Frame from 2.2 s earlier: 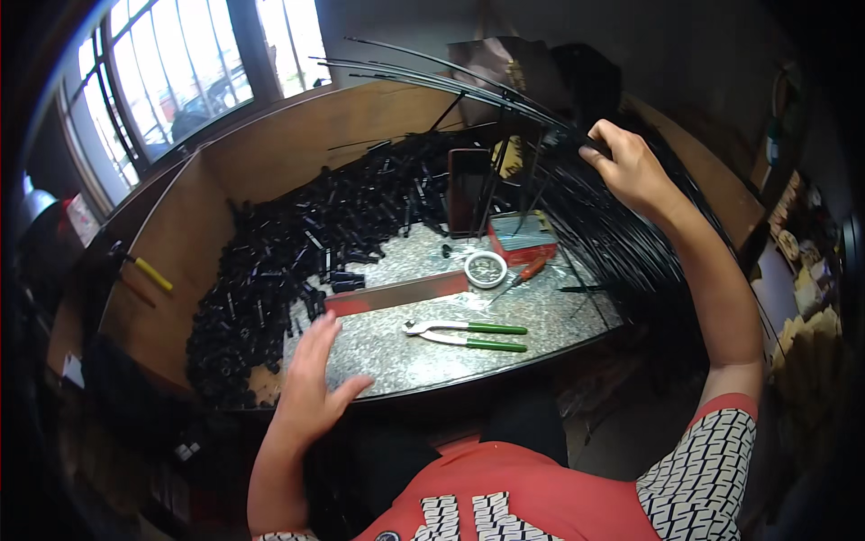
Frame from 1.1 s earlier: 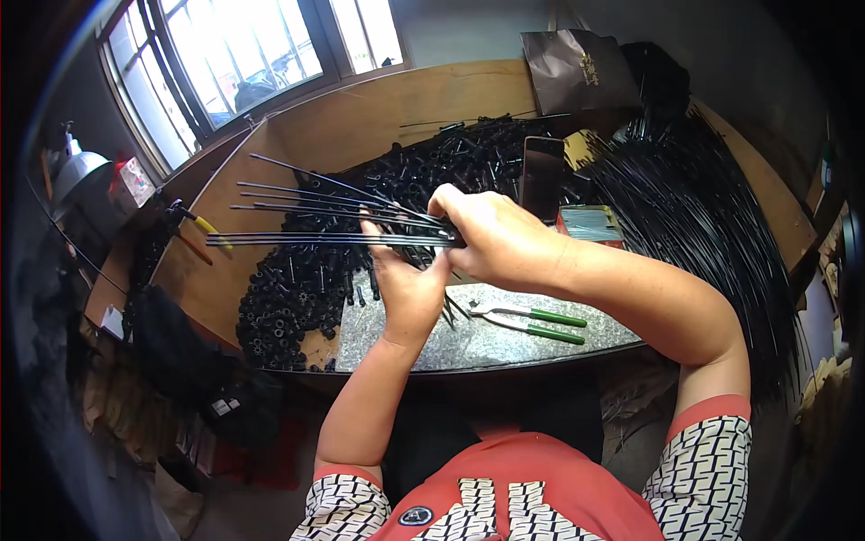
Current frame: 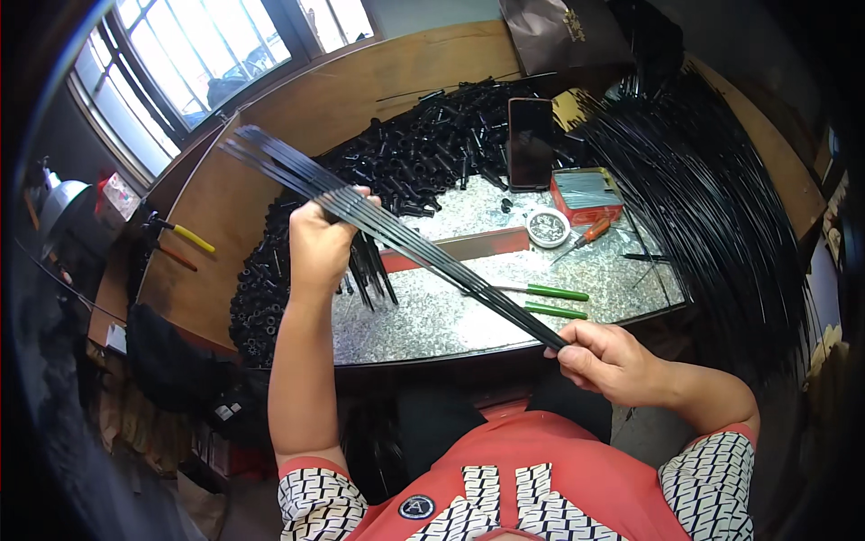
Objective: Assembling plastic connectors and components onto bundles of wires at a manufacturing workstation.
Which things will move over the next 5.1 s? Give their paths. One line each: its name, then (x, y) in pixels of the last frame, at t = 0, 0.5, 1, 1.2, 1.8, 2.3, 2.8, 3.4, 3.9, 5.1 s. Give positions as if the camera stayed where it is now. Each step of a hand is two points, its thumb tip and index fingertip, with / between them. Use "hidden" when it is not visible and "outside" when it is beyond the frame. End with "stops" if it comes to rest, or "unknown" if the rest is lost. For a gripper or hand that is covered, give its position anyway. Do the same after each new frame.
bundle of black umbrella ribs: (406, 246) (434, 311) (452, 328) (463, 334) (473, 339) (476, 333) (473, 339) (471, 322) stops
green-handled pliers: (530, 298) (530, 298) (530, 298) (530, 298) (541, 278) (556, 276) stops
left hand: (365, 201)/(365, 189) (417, 266)/(430, 251) (469, 386)/(467, 320) (478, 376)/(476, 316) (495, 379)/(481, 312) (491, 366)/(483, 305) (491, 369)/(480, 301) stops
right hand: (561, 353)/(554, 360) (511, 384)/(520, 386) (493, 372)/(494, 360) (512, 386)/(511, 380) (578, 303)/(580, 275) (600, 211)/(600, 196) (599, 191)/(599, 189) (552, 194)/(544, 188) (491, 228)/(482, 221) (495, 224)/(495, 221)

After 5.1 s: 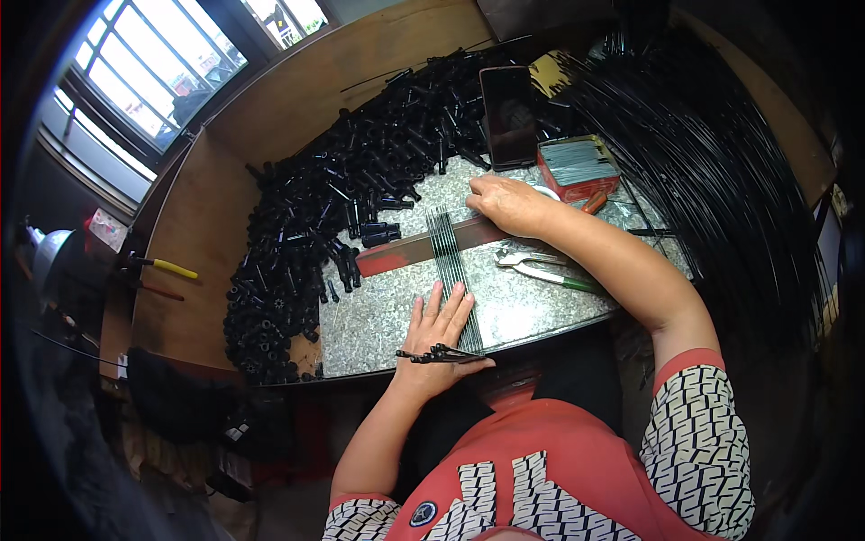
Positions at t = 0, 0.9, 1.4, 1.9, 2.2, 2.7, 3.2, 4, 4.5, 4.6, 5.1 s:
right hand: (481, 208)/(481, 205) (466, 211)/(468, 211) (456, 210)/(453, 206) (592, 152)/(590, 155) (602, 163)/(599, 160) (491, 204)/(481, 197) (477, 208)/(475, 205) (472, 205)/(466, 204) (468, 205)/(453, 202) (466, 206)/(455, 204) (463, 208)/(442, 201)

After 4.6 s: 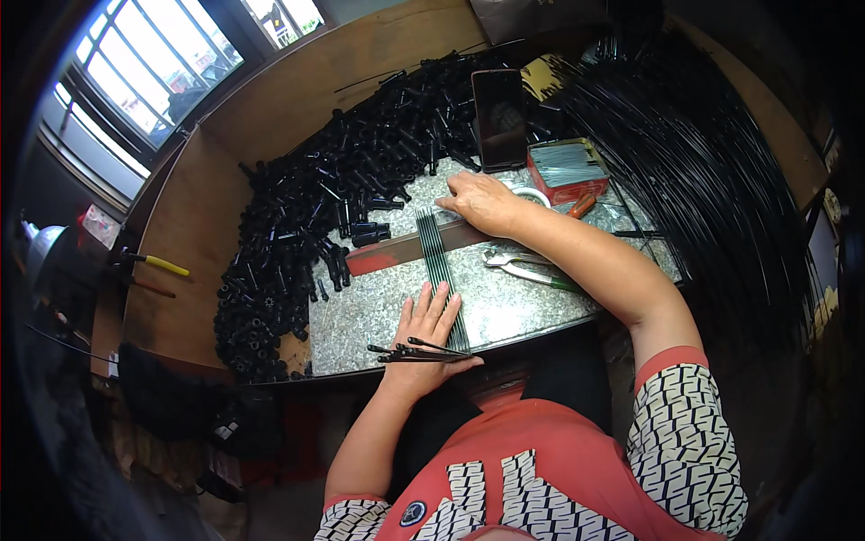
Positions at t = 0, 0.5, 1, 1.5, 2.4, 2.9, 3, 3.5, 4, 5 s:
bundle of black umbrella ribs: (453, 318) (454, 318) (452, 314) (426, 342) (433, 352) (435, 350) (436, 349) (435, 348) (431, 345) (447, 311)
thin metal wire: hidden hidden hidden hidden (446, 313) (441, 312) (441, 311) (452, 316) (446, 335) hidden
left hand: (475, 364)/(456, 294) (478, 363)/(458, 295) (478, 366)/(456, 295) (443, 418)/(451, 292) (446, 332)/(435, 310) (447, 333)/(433, 309) (447, 332)/(436, 309) (457, 341)/(444, 318) (472, 366)/(454, 324) (490, 345)/(476, 285)
right hand: (455, 207)/(444, 206) (452, 209)/(431, 202) (588, 167)/(585, 165) (586, 157)/(585, 151) (518, 308)/(464, 300) (522, 307)/(456, 301) (520, 303)/(456, 295) (512, 314)/(474, 299) (495, 332)/(452, 322) (289, 87)/(319, 60)

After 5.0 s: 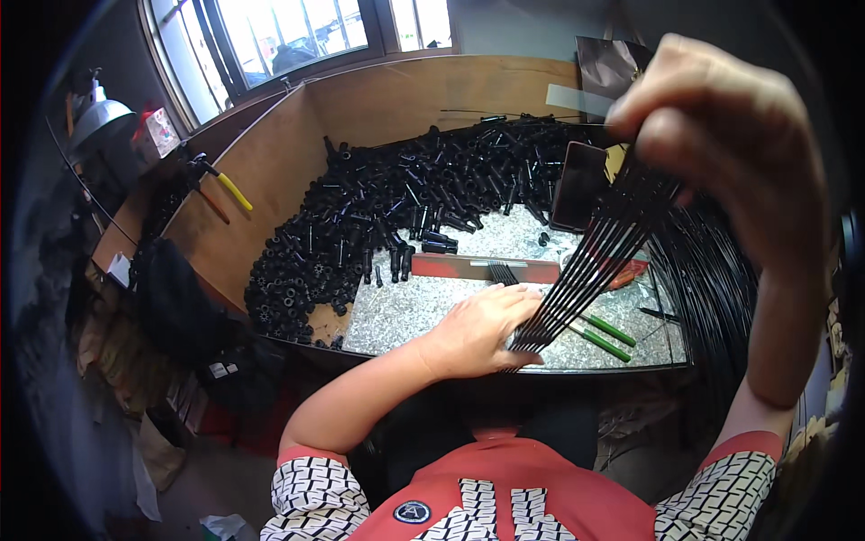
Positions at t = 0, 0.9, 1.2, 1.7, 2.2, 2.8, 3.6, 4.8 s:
bundle of black umbrella ribs: (557, 308) (476, 344) (527, 328) (543, 340) (556, 328) (524, 372) (515, 381) (509, 382)
left hand: (538, 365)/(544, 312) (428, 317)/(442, 319) (479, 351)/(501, 350) (494, 343)/(489, 308) (552, 336)/(554, 273) (475, 321)/(438, 264) (331, 266)/(316, 264) (476, 286)/(482, 270)
right hand: (659, 147)/(642, 132) (509, 360)/(482, 358) (569, 300)/(540, 310) (514, 371)/(524, 375) (517, 398)/(506, 381) (516, 346)/(515, 351) (511, 344)/(511, 353) (503, 342)/(500, 353)

